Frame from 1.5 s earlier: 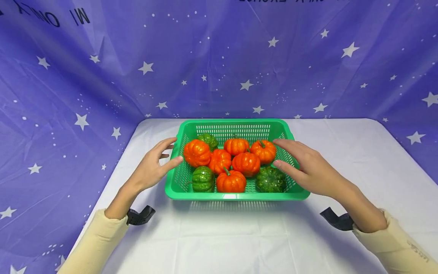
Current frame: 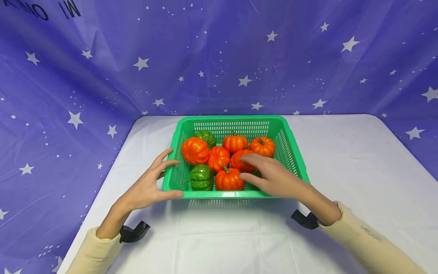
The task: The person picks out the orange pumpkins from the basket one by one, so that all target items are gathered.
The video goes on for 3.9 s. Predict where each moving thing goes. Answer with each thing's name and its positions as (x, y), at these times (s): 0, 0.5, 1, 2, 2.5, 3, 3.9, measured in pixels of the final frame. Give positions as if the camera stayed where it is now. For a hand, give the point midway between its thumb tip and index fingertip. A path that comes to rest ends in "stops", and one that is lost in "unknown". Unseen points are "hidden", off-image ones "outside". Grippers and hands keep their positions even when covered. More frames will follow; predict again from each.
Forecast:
right hand: (239, 169) (230, 175) (227, 179) (227, 179) (227, 176) (226, 175) (226, 171)

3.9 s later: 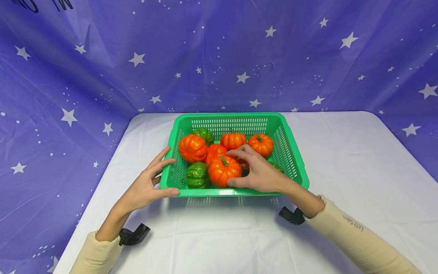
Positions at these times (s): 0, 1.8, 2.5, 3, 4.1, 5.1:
orange pumpkin: (224, 170) (283, 158) (314, 143) (313, 144) hidden (309, 148)
right hand: (225, 169) (286, 156) (318, 139) (317, 139) unknown

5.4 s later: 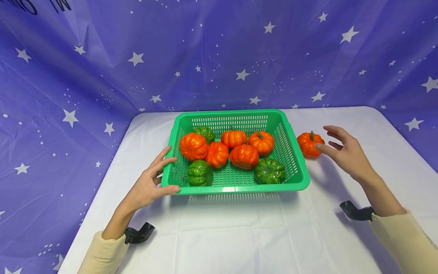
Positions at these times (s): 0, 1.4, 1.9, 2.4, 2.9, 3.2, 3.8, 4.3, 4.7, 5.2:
orange pumpkin: (244, 157) (244, 157) (244, 157) (243, 156) (243, 156) (243, 154) (242, 150) (245, 148) (243, 146) (248, 145)
right hand: (320, 136) (249, 156) (244, 153) (244, 154) (245, 154) (244, 152) (243, 148) (245, 145) (243, 147) (246, 145)

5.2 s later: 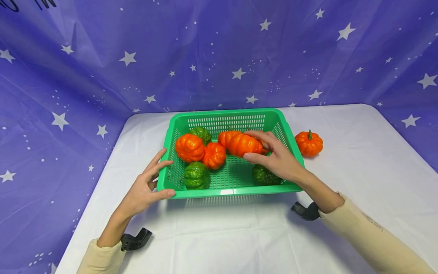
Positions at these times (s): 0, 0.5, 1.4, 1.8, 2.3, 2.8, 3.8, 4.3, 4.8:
orange pumpkin: (246, 146) (261, 146) (291, 150) (301, 150) (321, 144) (346, 140) (338, 144) stops
right hand: (244, 146) (261, 147) (298, 151) (305, 151) (325, 147) (350, 139) (343, 142) stops

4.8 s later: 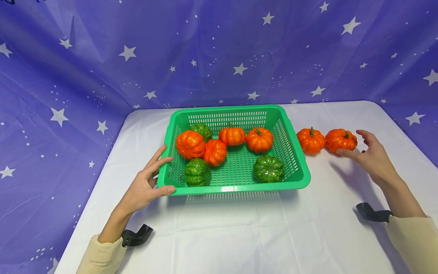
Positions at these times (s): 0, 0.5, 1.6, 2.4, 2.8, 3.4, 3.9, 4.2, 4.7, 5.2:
orange pumpkin: (190, 145) (190, 145) (190, 145) (190, 145) (190, 145) (193, 139) (208, 133) (219, 133) (237, 139) (258, 138)
right hand: (347, 139) (326, 138) (202, 132) (186, 138) (187, 138) (192, 136) (210, 129) (221, 129) (240, 135) (260, 136)

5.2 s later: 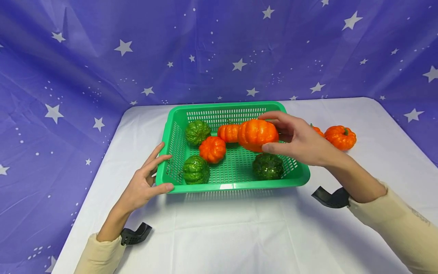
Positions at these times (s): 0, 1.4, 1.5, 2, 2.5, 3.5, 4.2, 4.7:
orange pumpkin: (258, 135) (310, 141) (314, 140) (322, 142) (325, 147) (326, 159) stops
right hand: (260, 134) (308, 144) (311, 142) (321, 138) (328, 145) (328, 157) (325, 160) (325, 161)

